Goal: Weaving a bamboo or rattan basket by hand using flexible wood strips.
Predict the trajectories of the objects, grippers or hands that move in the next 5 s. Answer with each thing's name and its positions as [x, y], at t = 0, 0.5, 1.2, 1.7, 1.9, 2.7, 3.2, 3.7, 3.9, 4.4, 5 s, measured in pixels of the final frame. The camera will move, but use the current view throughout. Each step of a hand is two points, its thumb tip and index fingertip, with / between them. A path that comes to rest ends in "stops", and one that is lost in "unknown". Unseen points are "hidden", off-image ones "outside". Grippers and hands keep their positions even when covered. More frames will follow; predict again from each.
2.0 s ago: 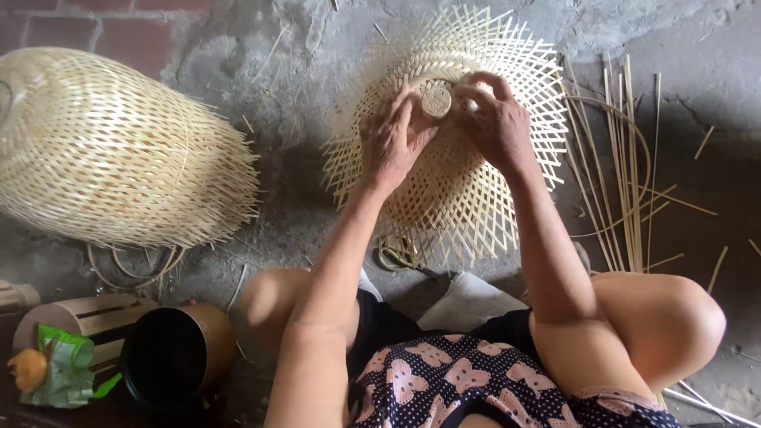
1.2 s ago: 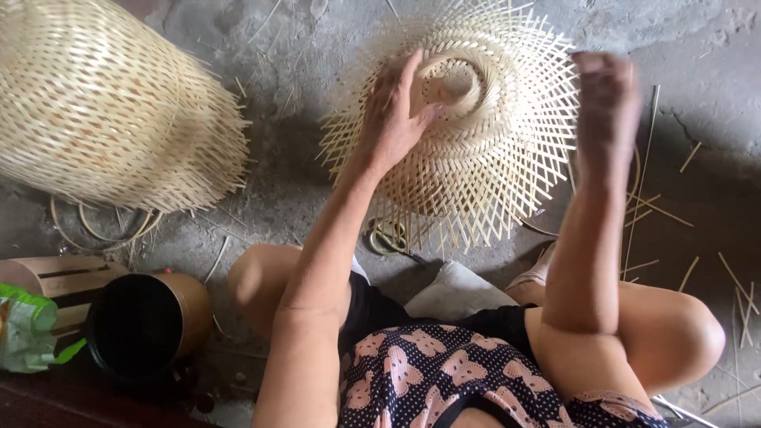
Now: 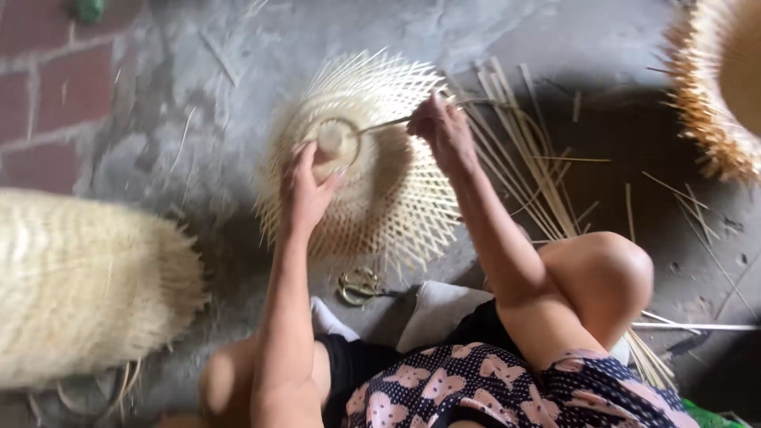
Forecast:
woven bamboo basket on a form with a wooden knob: [357, 163] [356, 160] [349, 175] [354, 177] [352, 179] [355, 171] [350, 178] [372, 179] stops
short flat bamboo stick: [386, 124] [383, 115] [371, 129] [380, 134] [381, 133] [374, 133] [368, 130] [375, 127] [377, 126] [384, 123] [384, 123]
left hand: [341, 175]/[318, 141] [339, 172]/[307, 142] [350, 181]/[308, 143] [347, 175]/[314, 145] [349, 181]/[308, 143] [348, 157]/[321, 139] [337, 167]/[312, 144] [318, 185]/[302, 164] [270, 216]/[249, 195] [264, 228]/[244, 212] [280, 223]/[266, 206]
right hand: [436, 96]/[419, 112] [414, 78]/[417, 76] [391, 104]/[389, 110] [409, 107]/[406, 121] [409, 106]/[408, 120] [399, 111]/[398, 123] [393, 123]/[390, 125] [468, 143]/[464, 142] [468, 176]/[471, 173] [484, 229]/[479, 212] [485, 239]/[485, 235]

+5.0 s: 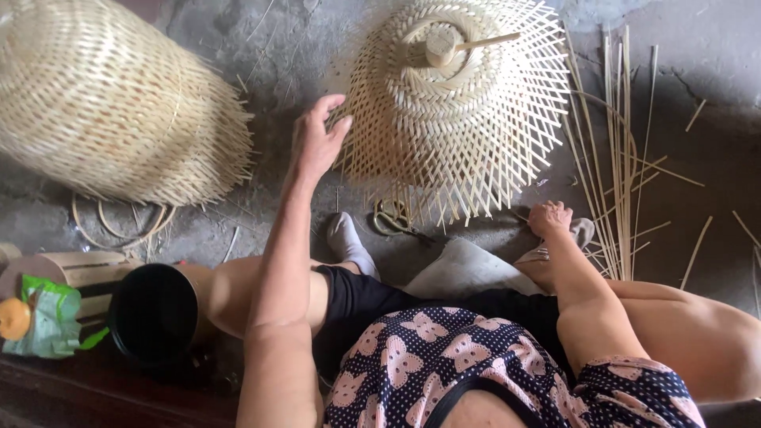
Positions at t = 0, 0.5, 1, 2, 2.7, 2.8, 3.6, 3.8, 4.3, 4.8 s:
woven bamboo basket on a form with a wooden knob: [452, 97] [431, 113] [419, 112] [430, 127] [434, 128] [431, 125] [438, 135] [438, 137] [439, 130] [445, 132]
short flat bamboo stick: [489, 42] [489, 42] [442, 74] [451, 135] stops
left hand: [349, 118]/[341, 95] [419, 118]/[377, 79] [423, 124]/[379, 84] [430, 126]/[382, 63] [407, 101]/[393, 69] [387, 64]/[393, 56] [428, 61]/[427, 43] [389, 28]/[410, 25] [418, 47]/[395, 5] [459, 131]/[420, 63]
right hand: [533, 218]/[535, 215] [563, 84]/[573, 67] [412, 86]/[426, 58] [490, 22]/[485, 9] [469, 77]/[446, 53] [448, 79]/[436, 51] [448, 77]/[442, 56] [449, 72]/[443, 53] [455, 67]/[453, 44] [442, 28]/[438, 27]

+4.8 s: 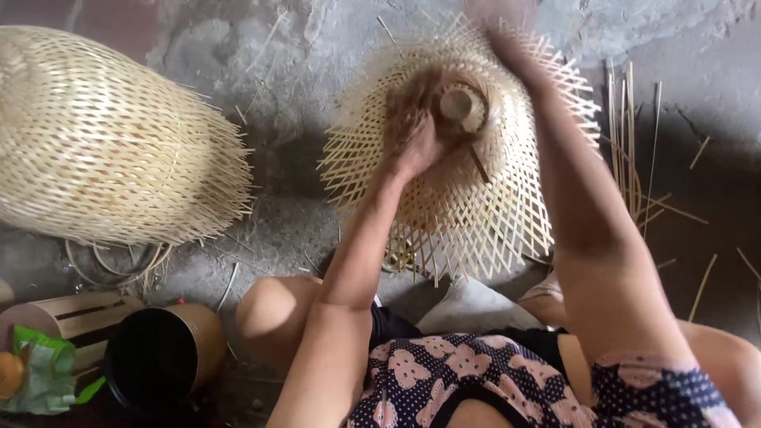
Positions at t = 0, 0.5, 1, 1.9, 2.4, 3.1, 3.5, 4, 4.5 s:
woven bamboo basket on a form with a wooden knob: [459, 143] [462, 135] [469, 144] [457, 145] [463, 138] [453, 121] stops
large thin bamboo hoop: hidden hidden hidden [592, 183] outside [452, 129] [456, 115] [449, 118] [448, 110]
left hand: [474, 143]/[433, 72] [474, 127]/[434, 54] [453, 89]/[448, 46] [460, 172]/[422, 112] [464, 169]/[426, 110] [348, 135]/[349, 128] [339, 132]/[338, 122] [346, 152]/[350, 138] [339, 73]/[334, 68]
right hand: [456, 35]/[451, 33] [485, 81]/[474, 59] [601, 129]/[605, 110] [542, 230]/[546, 227] [728, 177]/[715, 177] [515, 205]/[521, 197] [544, 147]/[555, 129] [537, 159]/[545, 136] [552, 81]/[568, 65]

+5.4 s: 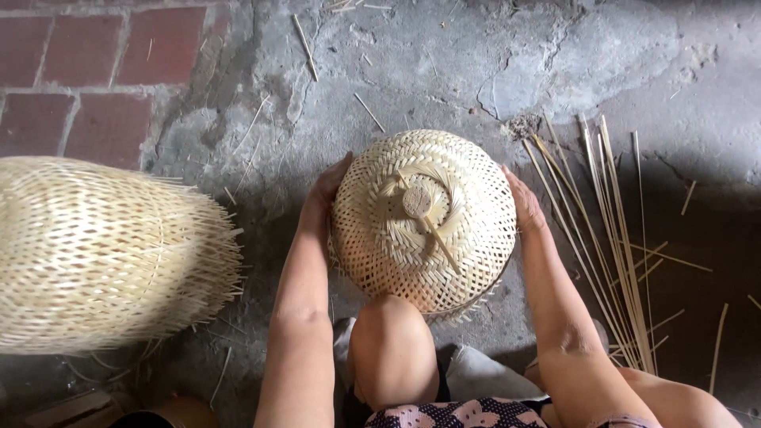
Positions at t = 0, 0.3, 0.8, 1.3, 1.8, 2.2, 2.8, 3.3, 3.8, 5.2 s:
woven bamboo basket on a form with a wooden knob: [424, 221] [422, 239] [423, 244] [426, 255] [431, 251] [429, 245] [429, 231] stops
large thin bamboo hoop: [424, 233] [421, 247] [422, 253] [425, 263] [428, 258] [425, 252] [424, 239] stops
left hand: [350, 149]/[360, 158] [355, 161]/[372, 172] [360, 165]/[373, 172] [345, 182]/[360, 189] [322, 232]/[335, 225] [321, 260]/[338, 235] [329, 250]/[340, 237] [328, 250]/[341, 237] [321, 245]/[341, 228] [330, 258]/[344, 245]
right hand: [507, 168]/[496, 166] [506, 176]/[491, 169] [495, 181]/[489, 175] [492, 193]/[487, 183] [500, 196]/[493, 184] [496, 212]/[493, 192] [497, 209]/[495, 192] [491, 211]/[492, 195] [504, 212]/[500, 200] [482, 143]/[477, 135]

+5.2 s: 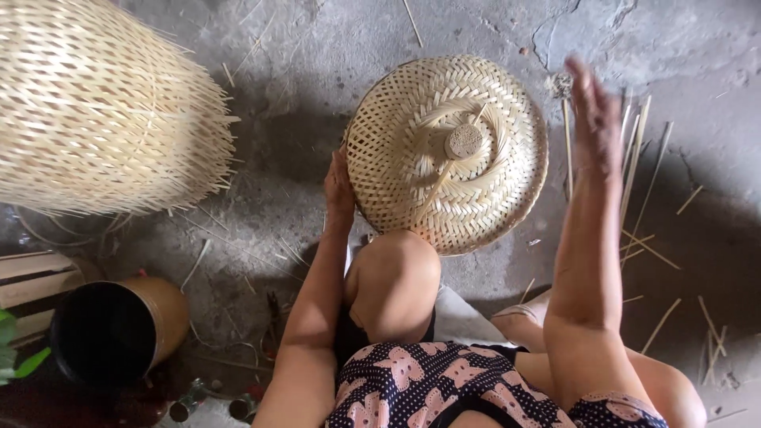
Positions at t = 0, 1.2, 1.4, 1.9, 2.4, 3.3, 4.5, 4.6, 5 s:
woven bamboo basket on a form with a wooden knob: [446, 155] [458, 147] [459, 136] [446, 138] [443, 142] [440, 142] [447, 133] [452, 132] [463, 136]
large thin bamboo hoop: [448, 160] [455, 153] [456, 143] [443, 146] [441, 150] [448, 149] stops
left hand: [335, 153]/[349, 142] [347, 149]/[350, 139] [348, 153]/[353, 139] [334, 131]/[352, 125] [327, 144]/[345, 130] [453, 36]/[459, 25] [406, 89]/[417, 47] [413, 124]/[411, 58] [438, 171]/[423, 86]
right hand: [588, 72]/[569, 58] [565, 132]/[561, 140] [552, 144]/[537, 136] [542, 157]/[530, 147] [510, 157]/[521, 143] [505, 128]/[523, 98] [520, 114]/[539, 82] [523, 114]/[544, 83] [539, 115]/[561, 81]

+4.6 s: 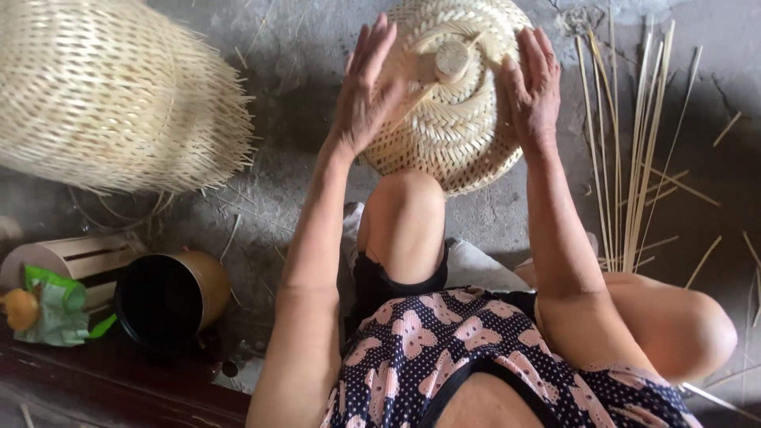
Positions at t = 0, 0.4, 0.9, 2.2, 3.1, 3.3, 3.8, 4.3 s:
woven bamboo basket on a form with a wooden knob: [444, 93] [455, 96] [452, 95] [432, 97] [442, 105] [427, 121] [441, 94] [432, 90]
large thin bamboo hoop: [445, 109] [445, 109] [445, 109] [430, 108] [440, 116] [427, 131] [440, 104] [432, 102]
left hand: [402, 86]/[394, 28] [436, 133]/[409, 52] [414, 136]/[401, 45] [335, 140]/[340, 128] [345, 150]/[355, 136] [344, 150]/[356, 134] [350, 153]/[356, 136] [355, 134]/[364, 121]
right hand: [508, 64]/[526, 34] [524, 61]/[543, 28] [555, 24]/outside [525, 119]/[515, 108] [536, 126]/[515, 112] [535, 132]/[514, 118] [541, 112]/[519, 100] [536, 111]/[517, 94]

